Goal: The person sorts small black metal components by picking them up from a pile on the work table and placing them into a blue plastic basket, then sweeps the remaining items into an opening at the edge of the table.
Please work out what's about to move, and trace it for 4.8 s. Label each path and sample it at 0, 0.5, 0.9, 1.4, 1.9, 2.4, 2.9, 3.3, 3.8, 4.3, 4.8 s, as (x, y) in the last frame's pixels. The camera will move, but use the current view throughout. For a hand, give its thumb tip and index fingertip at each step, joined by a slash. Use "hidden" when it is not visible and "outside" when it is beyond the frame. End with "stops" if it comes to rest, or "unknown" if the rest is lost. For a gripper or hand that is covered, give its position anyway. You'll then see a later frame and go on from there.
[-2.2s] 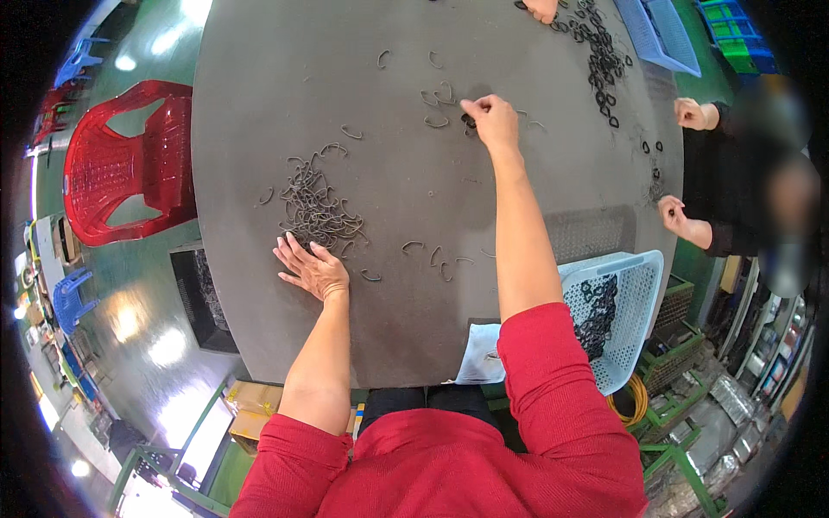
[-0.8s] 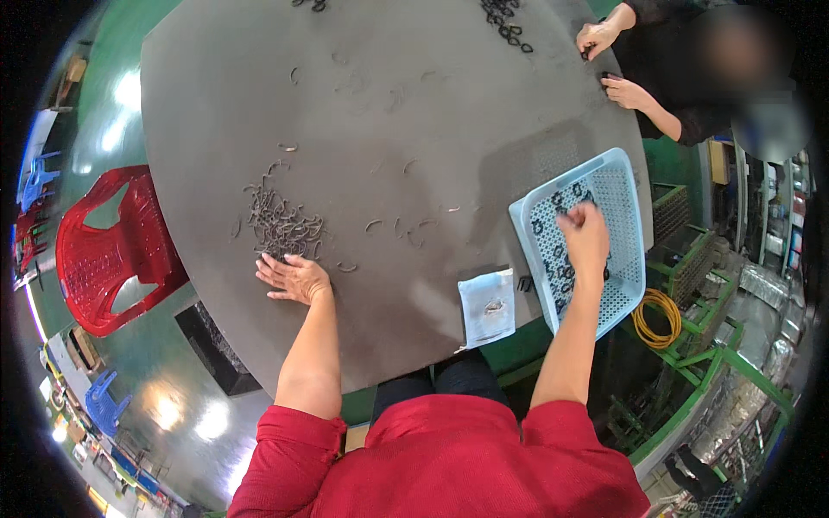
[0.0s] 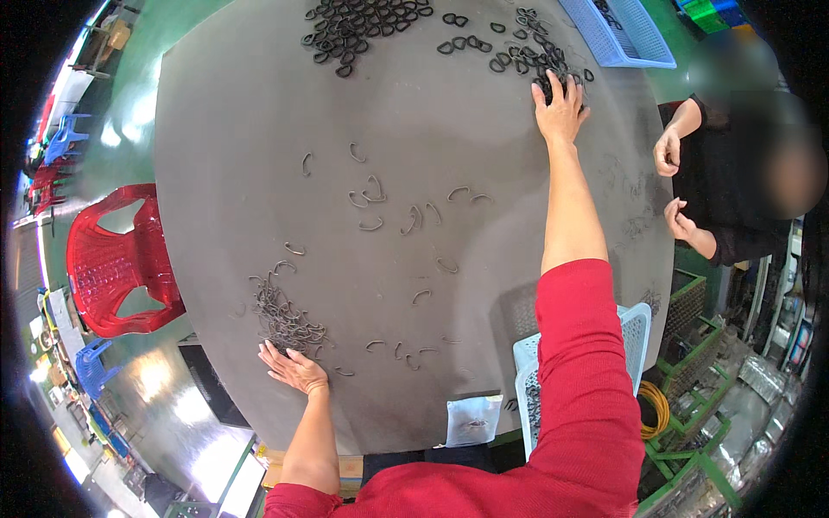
handful of black rings: (554, 83) (445, 254) (438, 269) (440, 270) (426, 278) stops
small black D-shaped ring: hidden (481, 221) (481, 221) (481, 221) (481, 221) (481, 221) (477, 283) hidden hidden hidden hidden
small black D-shaped ring: hidden hidden hidden hidden (378, 243) (378, 243) (378, 243) (378, 243) (378, 243) (378, 243) (476, 306)
right hand: (533, 89)/(553, 74) (453, 241)/(459, 226) (478, 262)/(480, 251) (465, 252)/(479, 240) (484, 251)/(486, 241) (533, 235)/(538, 235) (478, 260)/(475, 252) (414, 251)/(424, 251) (416, 275)/(418, 270) (395, 248)/(401, 243) (468, 310)/(489, 301)

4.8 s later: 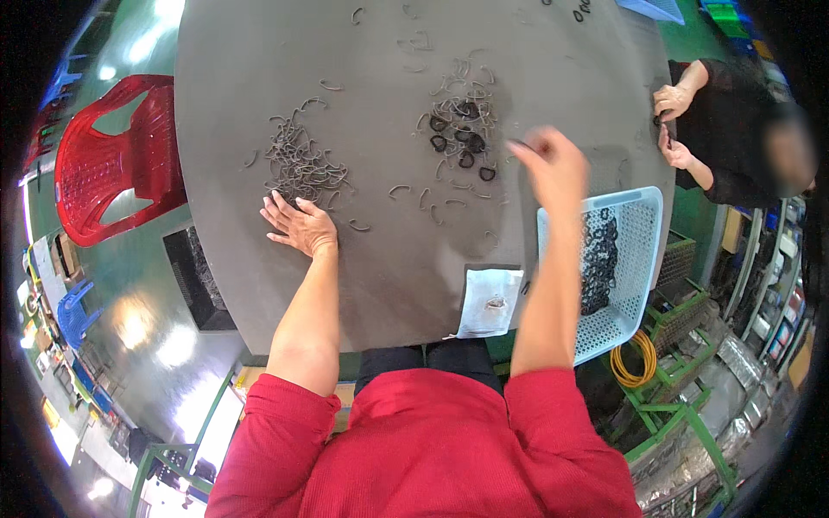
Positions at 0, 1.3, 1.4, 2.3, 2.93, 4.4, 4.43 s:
handful of black rings: (462, 136) (462, 136) (462, 136) (462, 136) (466, 144) (485, 165) (482, 156)
left hand: (299, 199)/(273, 191) (417, 109)/(419, 95) (403, 109)/(411, 101) (422, 158)/(416, 154) (442, 117)/(429, 109) (429, 164)/(423, 165) (423, 163)/(419, 164)
right hand: (513, 147)/(531, 147) (459, 109)/(470, 108) (465, 110)/(476, 109) (384, 78)/(397, 72) (478, 147)/(490, 140) (476, 137)/(477, 135) (467, 135)/(473, 132)

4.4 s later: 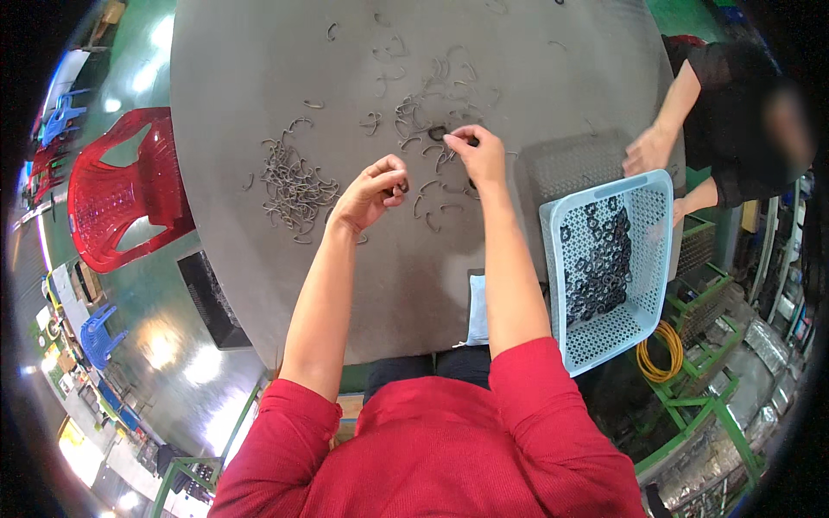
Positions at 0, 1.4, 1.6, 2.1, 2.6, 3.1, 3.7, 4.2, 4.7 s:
light blue plastic basket: (607, 265) (582, 247) (578, 252) (643, 320) (651, 333) (653, 312) (663, 319) (604, 237) (643, 246)
small pile of curved dark scraps: hidden (667, 209) (667, 209) (667, 209) (655, 180) (498, 178) (453, 182) (434, 175) (359, 164)
left hand: (403, 173)/(400, 175) (615, 245)/(618, 227) (561, 159)/(565, 149) (625, 240)/(645, 220) (652, 186)/(660, 167) (518, 161)/(519, 134) (627, 164)/(634, 142) (443, 133)/(438, 103) (257, 238)/(238, 238)
right hand: (448, 139)/(455, 134) (589, 331)/(589, 321) (586, 342)/(586, 330) (619, 395)/(620, 381) (626, 397)/(623, 384) (632, 384)/(631, 368) (637, 392)/(638, 375) (618, 329)/(619, 317) (614, 312)/(643, 300)

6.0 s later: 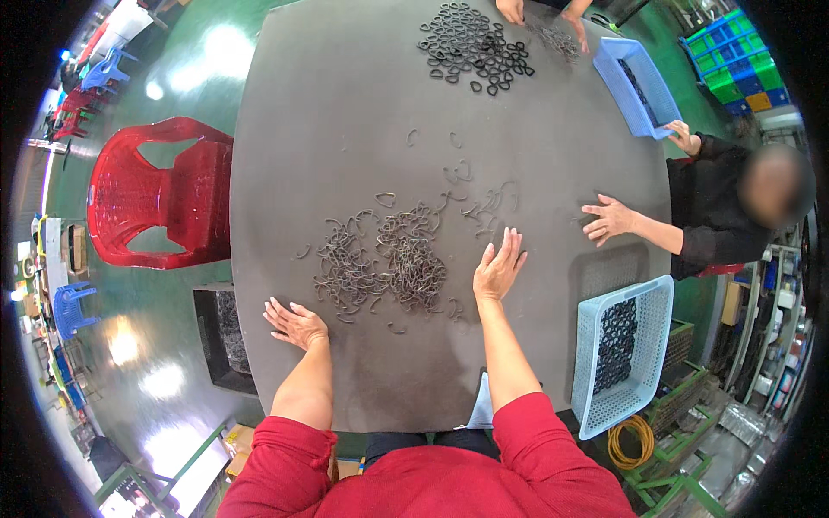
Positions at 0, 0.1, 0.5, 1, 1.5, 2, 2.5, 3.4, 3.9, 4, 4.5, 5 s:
large pile of curved dark scraps: (347, 264) (347, 264) (347, 264) (347, 264) (347, 264) (347, 264) (347, 264) (347, 264) (347, 264) (347, 264) (364, 283) (292, 348)
small pile of curved dark scraps: (560, 43) (560, 43) (560, 43) (560, 43) (560, 43) (560, 43) (491, 165) hidden hidden hidden hidden hidden
right hand: (490, 244)/(509, 228) (490, 245)/(509, 229) (490, 244)/(506, 229) (490, 245)/(507, 229) (552, 226)/(575, 219) (595, 171)/(609, 172) (478, 143)/(474, 124) (476, 168)/(474, 147) (528, 203)/(532, 185) (550, 205)/(558, 189) (384, 264)/(396, 237) (346, 329)/(353, 305)

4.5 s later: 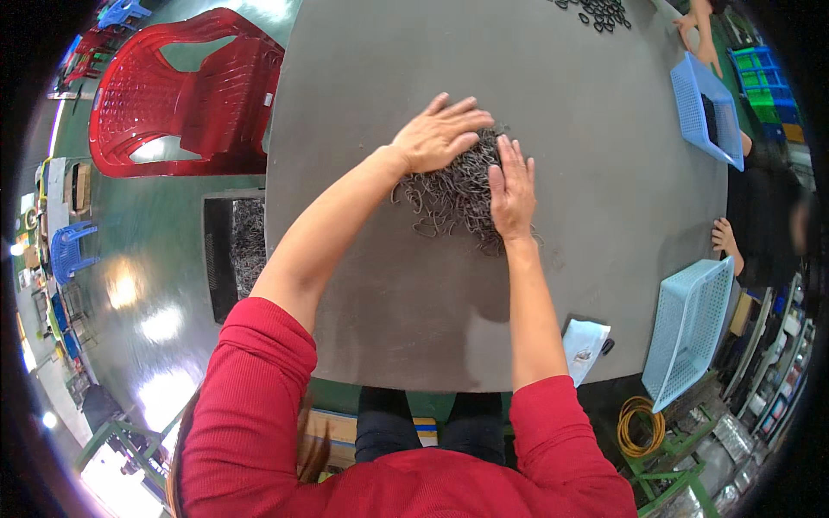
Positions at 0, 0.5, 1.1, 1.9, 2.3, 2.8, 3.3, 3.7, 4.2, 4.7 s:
large pile of curved dark scraps: (456, 188) (334, 275) (333, 258) (247, 256) stops
single thin curved scrap: hidden hidden hidden hidden hidden hidden (444, 70) (467, 77) (213, 195) hidden
left hand: (468, 138)/(481, 115) (316, 246)/(330, 219) (422, 295)/(426, 267) (250, 287)/(246, 271) (301, 293)/(285, 264) (294, 244)/(284, 223) (337, 222)/(305, 195) unknown
right hand: (489, 167)/(502, 140) (427, 245)/(443, 212) (396, 189)/(391, 157) (244, 209)/(241, 200) (483, 329)/(480, 312) (505, 396)/(506, 391) (575, 265)/(580, 265) (464, 78)/(473, 74) (217, 209)/(219, 188) (550, 382)/(558, 370)

